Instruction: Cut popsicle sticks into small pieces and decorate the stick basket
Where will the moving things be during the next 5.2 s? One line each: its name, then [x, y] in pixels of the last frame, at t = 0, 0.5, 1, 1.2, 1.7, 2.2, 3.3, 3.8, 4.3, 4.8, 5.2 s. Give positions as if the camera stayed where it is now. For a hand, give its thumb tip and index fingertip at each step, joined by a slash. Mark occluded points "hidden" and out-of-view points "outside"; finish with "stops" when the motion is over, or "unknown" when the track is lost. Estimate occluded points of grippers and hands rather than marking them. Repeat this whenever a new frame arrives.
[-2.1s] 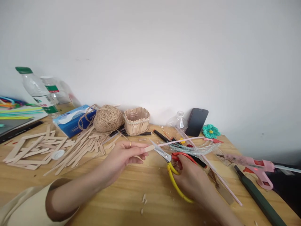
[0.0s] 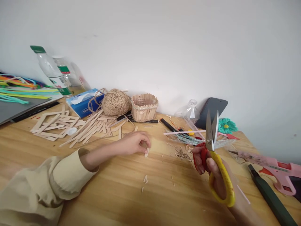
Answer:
red and yellow scissors: [211, 154] [213, 163] [207, 164] [205, 164] [206, 165] [205, 163] [204, 163] [190, 160] [182, 159] stops
short popsicle stick piece: [147, 153] [152, 142] [157, 141] [160, 143] [160, 146] [153, 152] [148, 161] [148, 154] stops
left hand: [148, 153]/[150, 149] [152, 142]/[152, 138] [156, 142]/[154, 140] [157, 145]/[156, 142] [158, 147]/[155, 144] [152, 150]/[154, 149] [149, 162]/[143, 161] [143, 152]/[147, 152] [150, 170]/[151, 174] [150, 169]/[149, 172] [147, 162]/[146, 166]
right hand: [207, 157]/[194, 153] [207, 167]/[192, 161] unknown

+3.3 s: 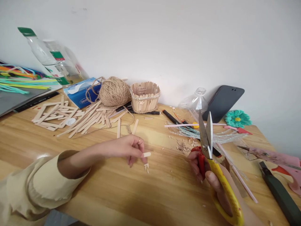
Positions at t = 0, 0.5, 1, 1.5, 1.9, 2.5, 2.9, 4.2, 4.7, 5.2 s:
red and yellow scissors: [210, 160] [193, 155] [184, 153] stops
short popsicle stick piece: [146, 154] [147, 147] stops
left hand: [147, 156]/[141, 154] [143, 144]/[147, 144] [149, 163]/[150, 167] [149, 162]/[148, 164] [146, 154]/[145, 159] [149, 160]/[145, 164] [149, 161]/[147, 166] [142, 168]/[142, 171] [143, 165]/[145, 169] [146, 162]/[148, 168]
right hand: [205, 170]/[190, 161] [191, 161]/[196, 156] [188, 163]/[188, 151] [186, 163]/[186, 149] [186, 162]/[187, 149] [157, 172]/[153, 172] [156, 170]/[153, 176] [160, 174]/[157, 180] [159, 170]/[157, 178] [155, 172]/[151, 176]

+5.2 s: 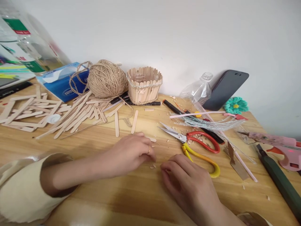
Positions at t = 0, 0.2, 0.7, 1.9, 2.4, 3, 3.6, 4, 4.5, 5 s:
left hand: [153, 157]/[155, 163] [153, 160]/[155, 164] [150, 161]/[151, 165] [151, 146]/[152, 147] [151, 153]/[154, 157] [152, 156]/[153, 160] [152, 160]/[150, 163] [153, 161]/[150, 164] [154, 159]/[150, 165] [155, 159]/[151, 164]
right hand: [165, 168]/[161, 172] [159, 170]/[154, 173] [163, 173]/[160, 181] [169, 161]/[164, 164] [165, 166]/[162, 170] [165, 163]/[162, 167] [163, 162]/[162, 168] [163, 163]/[160, 170] [162, 163]/[159, 170] [161, 163]/[157, 169]

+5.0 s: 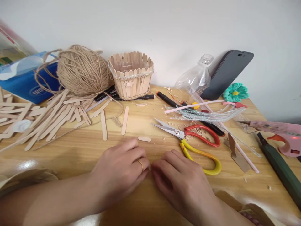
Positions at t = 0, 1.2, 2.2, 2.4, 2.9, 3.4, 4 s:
left hand: [149, 163]/[146, 168] [148, 164]/[146, 169] [147, 163]/[146, 169] [146, 162]/[146, 169] [146, 163]/[146, 170] [136, 140]/[138, 146] [116, 131]/[119, 130]
right hand: [156, 166]/[153, 172] [156, 168]/[155, 174] [157, 169]/[153, 173] [158, 169]/[155, 173] [156, 169]/[152, 173] [187, 149]/[181, 151] [159, 173]/[153, 171]

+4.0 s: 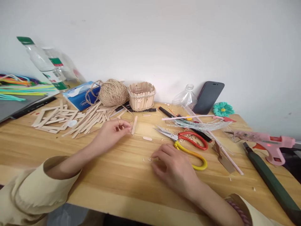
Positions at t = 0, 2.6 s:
popsicle stick basket: [142, 96] [181, 132]
pink hot glue gun: [268, 143] [273, 147]
left hand: [130, 128]/[131, 129] [176, 135]/[171, 124]
right hand: [156, 161]/[152, 159] [266, 145]/[259, 143]

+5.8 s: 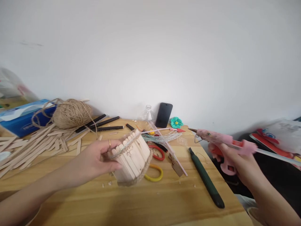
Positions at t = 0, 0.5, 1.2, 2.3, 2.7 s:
popsicle stick basket: [131, 158] [128, 154] [126, 154] [118, 156] [117, 156]
pink hot glue gun: [228, 146] [206, 147] hidden [205, 152] [203, 151]
left hand: [124, 165]/[129, 155] [122, 157]/[124, 147] [120, 157]/[122, 147] [111, 160]/[114, 149] [111, 162]/[113, 150]
right hand: [216, 140]/[204, 133] [200, 147]/[198, 149] unknown

